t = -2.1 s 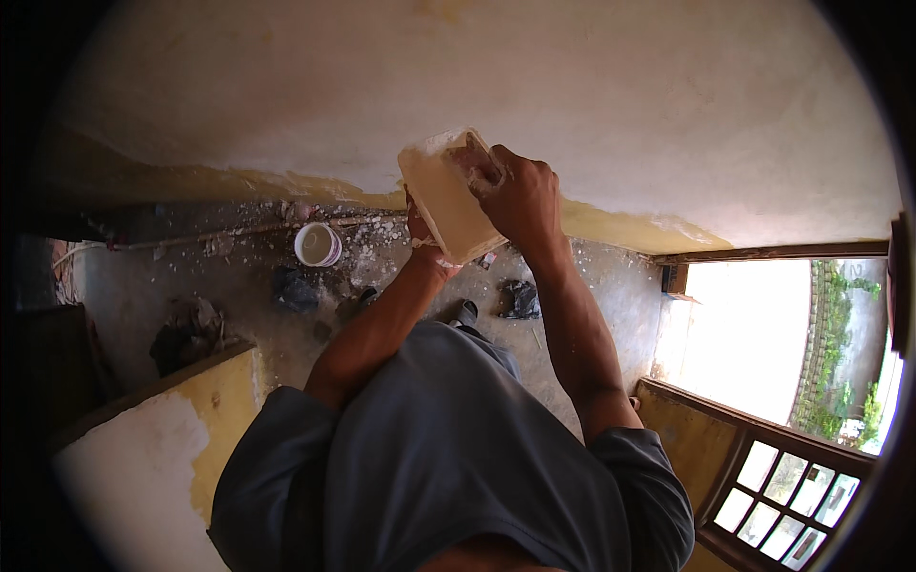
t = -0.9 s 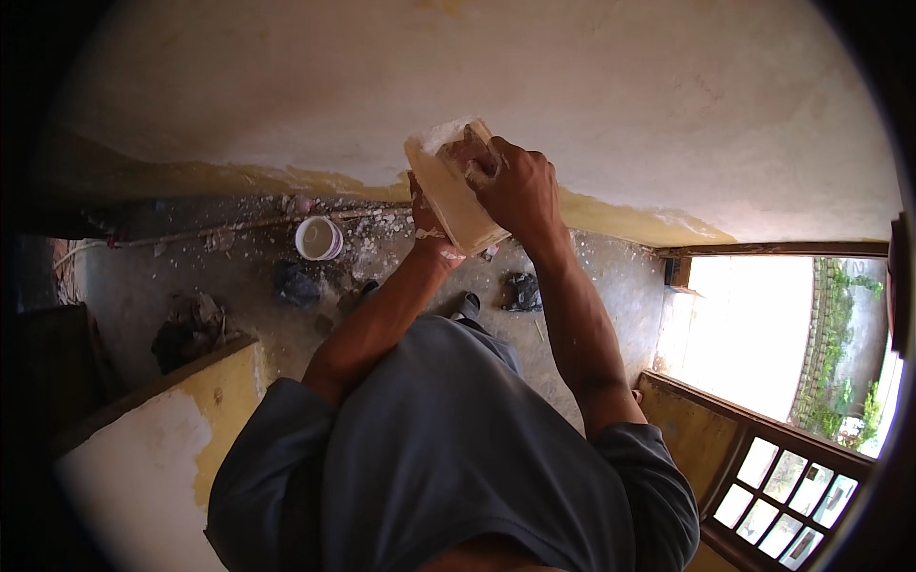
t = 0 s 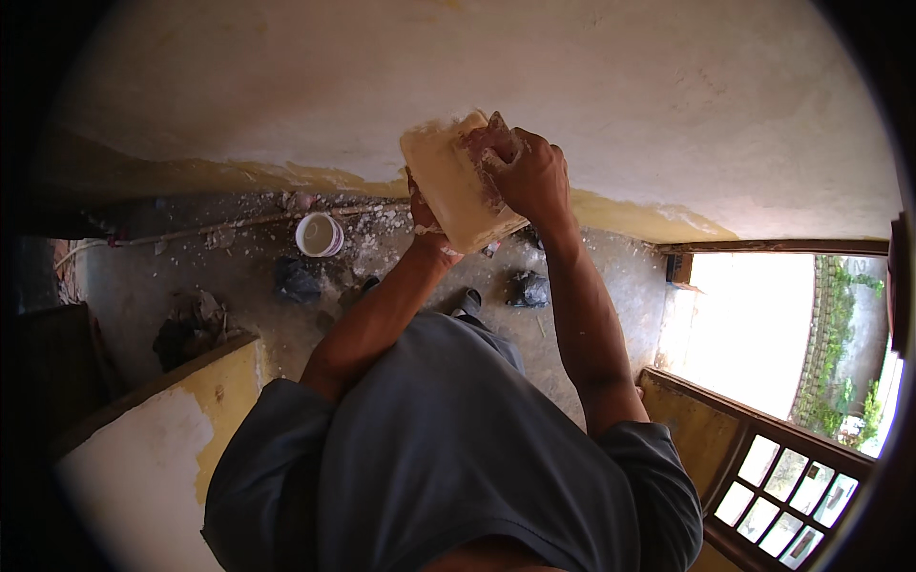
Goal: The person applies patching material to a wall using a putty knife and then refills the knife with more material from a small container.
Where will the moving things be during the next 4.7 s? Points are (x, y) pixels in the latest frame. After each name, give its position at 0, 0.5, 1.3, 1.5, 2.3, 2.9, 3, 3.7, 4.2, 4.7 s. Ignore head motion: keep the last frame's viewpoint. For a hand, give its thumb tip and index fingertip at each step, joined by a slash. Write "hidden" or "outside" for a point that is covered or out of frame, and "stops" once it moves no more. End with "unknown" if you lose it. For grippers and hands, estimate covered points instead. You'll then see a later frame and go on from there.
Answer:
rectangular plastic putty container: (461, 183) (460, 180) (458, 182) (458, 180) hidden hidden hidden hidden (435, 191) (422, 190)
wide red putty knife: (488, 144) (496, 143) (491, 142) (471, 159) (698, 149) (696, 144) (712, 135) (686, 92) (695, 126) (634, 130)
right hand: (484, 160)/(485, 146) (498, 157)/(507, 140) (497, 161)/(505, 143) (489, 178)/(502, 167) (687, 138)/(694, 135) (701, 143)/(697, 151) (709, 135)/(708, 142) (655, 110)/(678, 95) (699, 130)/(696, 135) (625, 144)/(632, 141)

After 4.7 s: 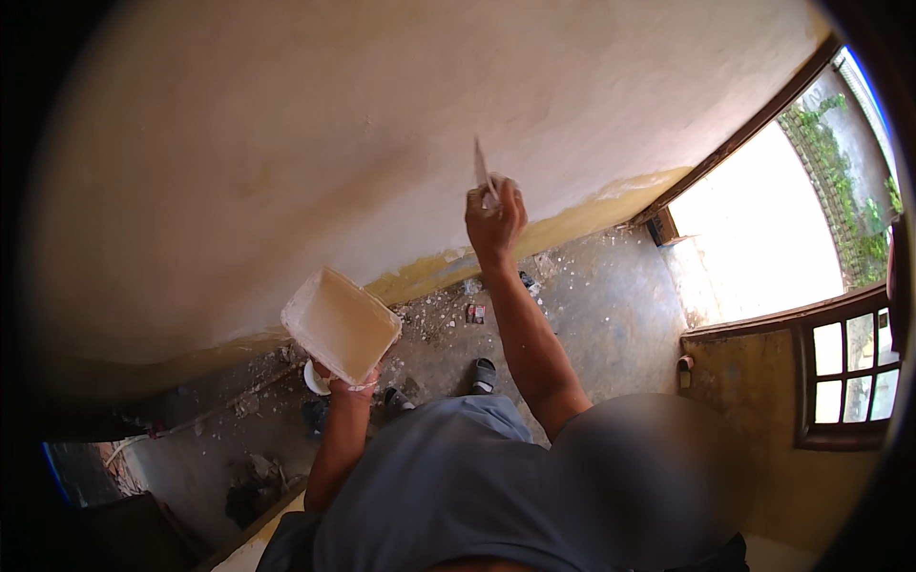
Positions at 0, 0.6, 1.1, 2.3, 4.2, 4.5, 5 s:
rectangular plastic putty container: (341, 325) (342, 326) (375, 309) (338, 299) (333, 320) stops
wide red putty knife: (484, 170) (536, 179) (409, 232) (549, 164) (550, 106) (501, 162) (536, 152)
left hand: (312, 338)/(336, 301) (315, 339)/(341, 304) (337, 307)/(372, 275) (311, 303)/(336, 274) (308, 329)/(330, 293) (300, 334)/(328, 296) (300, 337)/(329, 297)
right hand: (483, 188)/(488, 180) (539, 178)/(543, 176) (406, 232)/(411, 220) (548, 173)/(552, 169) (554, 111)/(552, 117) (493, 169)/(501, 152) (545, 152)/(551, 159)

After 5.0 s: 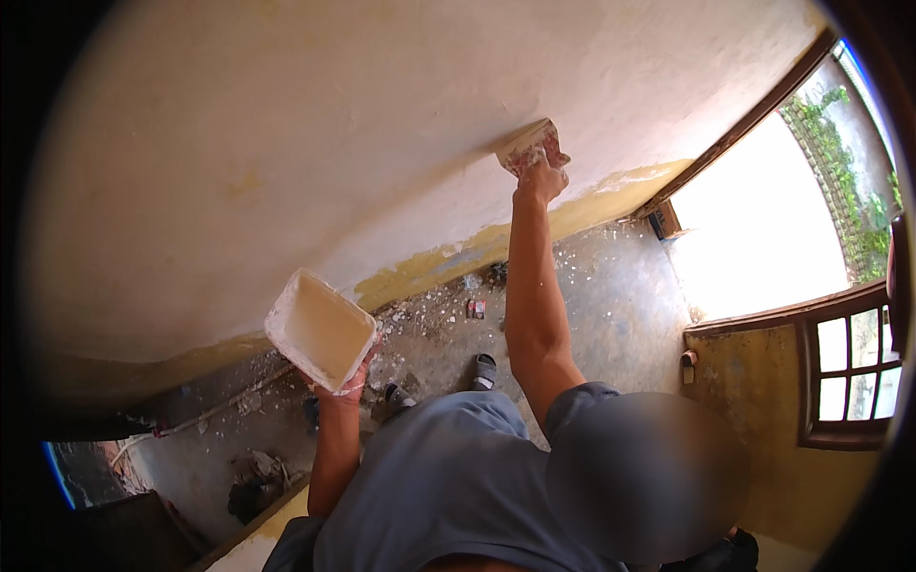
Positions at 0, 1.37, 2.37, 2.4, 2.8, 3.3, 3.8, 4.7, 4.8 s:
rectangular plastic putty container: (322, 330) (340, 303) (321, 311) (323, 309) (345, 303) (360, 302) (346, 296) (300, 330) (296, 333)
wide red putty knife: (531, 149) (353, 246) (335, 276) (328, 283) (338, 296) (392, 259) (479, 226) (521, 163) (520, 149)
left hand: (292, 348)/(319, 306) (298, 306)/(322, 273) (284, 308)/(311, 266) (285, 308)/(312, 266) (307, 302)/(332, 265) (312, 293)/(357, 250) (305, 306)/(337, 265) (275, 356)/(298, 308) (273, 352)/(295, 312)
right hand: (540, 149)/(547, 156) (378, 259)/(365, 247) (335, 266)/(338, 241) (332, 270)/(334, 249) (338, 281)/(339, 269) (390, 235)/(399, 230) (493, 215)/(486, 208) (527, 167)/(532, 162) (527, 148)/(534, 143)

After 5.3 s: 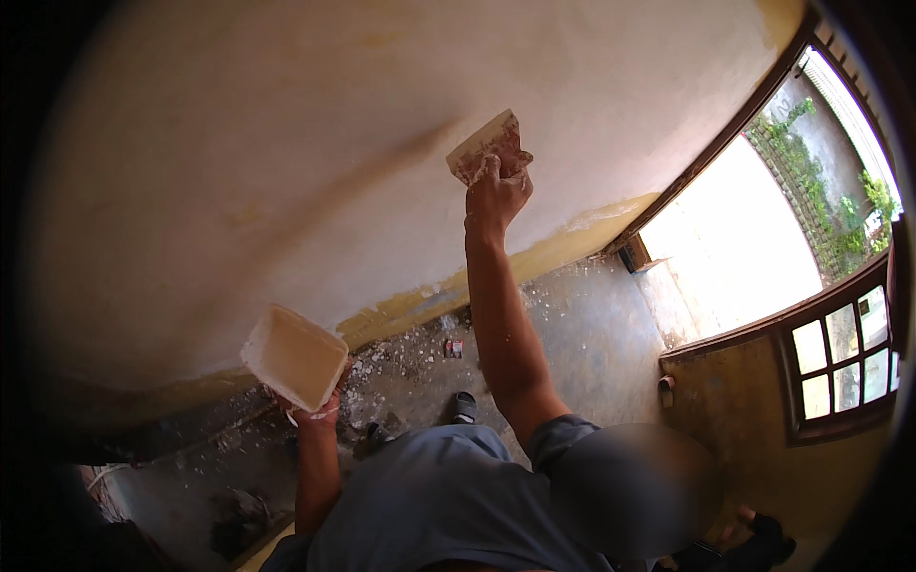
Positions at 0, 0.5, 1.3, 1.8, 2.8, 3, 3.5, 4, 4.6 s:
rectangular plastic putty container: (295, 357) (297, 355) (297, 360) (290, 365) (289, 368) (289, 368) (286, 372) stops
wide red putty knife: (487, 147) (525, 170) (440, 113) (500, 111) (474, 154) (439, 175) (493, 186) (405, 208) (458, 191)
left hand: (269, 380)/(285, 334) (271, 377)/(293, 337) (272, 381)/(289, 336) (269, 390)/(286, 343) (271, 393)/(287, 349) (266, 389)/(286, 349) (263, 393)/(279, 351) (261, 400)/(276, 358) (261, 401)/(278, 356)
right hand: (488, 158)/(491, 150) (525, 171)/(531, 171) (427, 150)/(431, 131) (491, 124)/(493, 125) (472, 169)/(474, 162) (437, 193)/(440, 185) (494, 195)/(498, 190) (392, 227)/(399, 213) (459, 198)/(470, 193)

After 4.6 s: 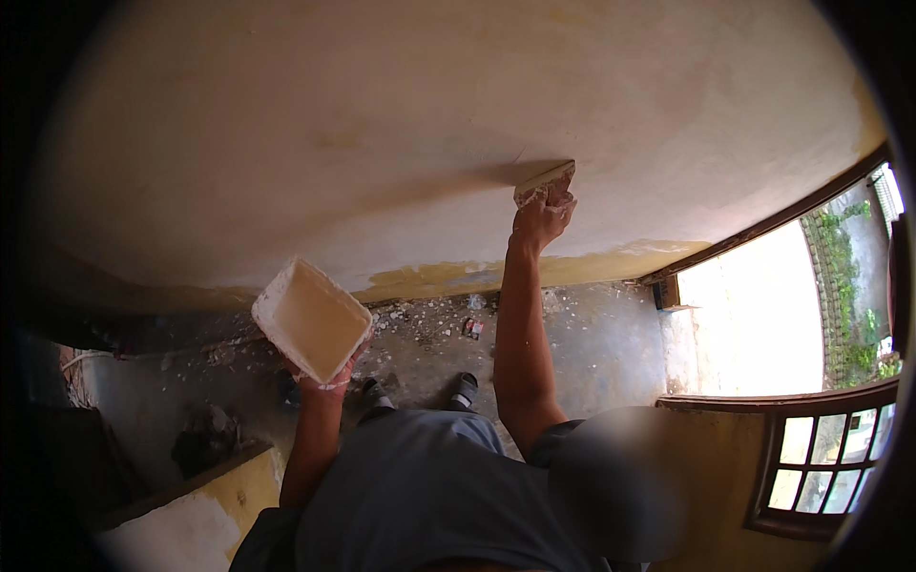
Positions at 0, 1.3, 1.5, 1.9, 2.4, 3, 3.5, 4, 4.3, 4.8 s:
rectangular plastic putty container: (312, 319) (309, 320) (309, 322) (309, 322) (310, 322) (320, 318) (321, 321) (354, 306) (382, 296) (404, 299)
wide red putty knife: (545, 183) (377, 192) (447, 165) (496, 191) (507, 136) (509, 108) (486, 102) (435, 217) (376, 278) (402, 282)
left hand: (280, 342)/(310, 298) (274, 334)/(310, 296) (276, 346)/(307, 298) (281, 339)/(308, 299) (278, 339)/(309, 298) (287, 337)/(317, 293) (289, 332)/(321, 289) (314, 301)/(353, 267) (344, 282)/(387, 252) (367, 278)/(409, 256)
right hand: (545, 191)/(555, 188) (388, 215)/(397, 193) (430, 194)/(434, 176) (490, 213)/(498, 196) (489, 151)/(501, 144) (506, 139)/(505, 119) (489, 132)/(484, 104) (442, 227)/(454, 215) (386, 285)/(395, 258) (404, 284)/(409, 263)

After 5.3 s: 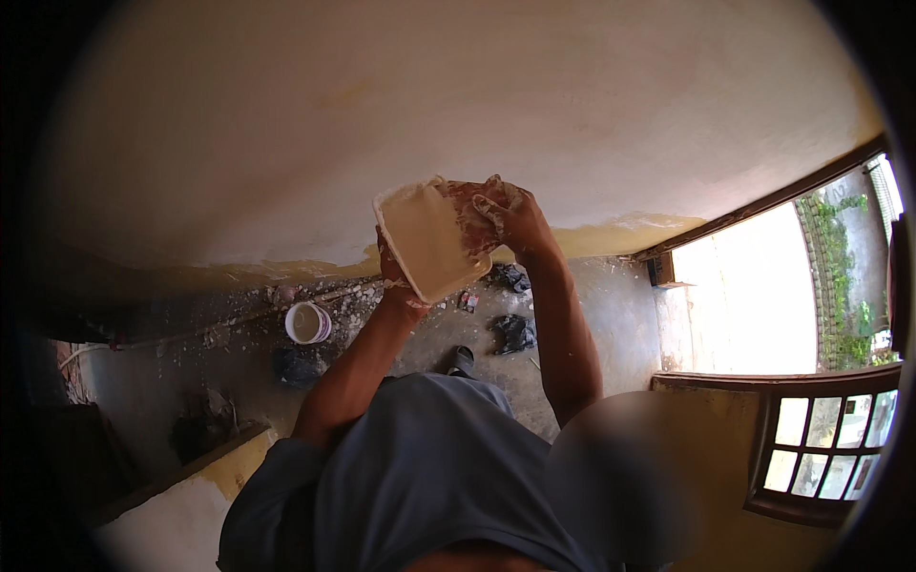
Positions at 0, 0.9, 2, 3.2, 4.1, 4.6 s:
rectangular plastic putty container: (432, 240) (331, 265) (336, 277) (329, 281) (382, 286) (404, 288)
wide red putty knife: (474, 214) (560, 112) (553, 162) (614, 60) (607, 151) (719, 102)
left hand: (392, 211)/(446, 193) (299, 273)/(334, 239) (301, 284)/(337, 252) (295, 294)/(329, 256) (353, 297)/(372, 260) (371, 302)/(394, 261)
right hand: (478, 203)/(479, 199) (536, 134)/(556, 124) (560, 156)/(564, 149) (638, 57)/(630, 58) (614, 166)/(626, 151) (718, 114)/(719, 112)

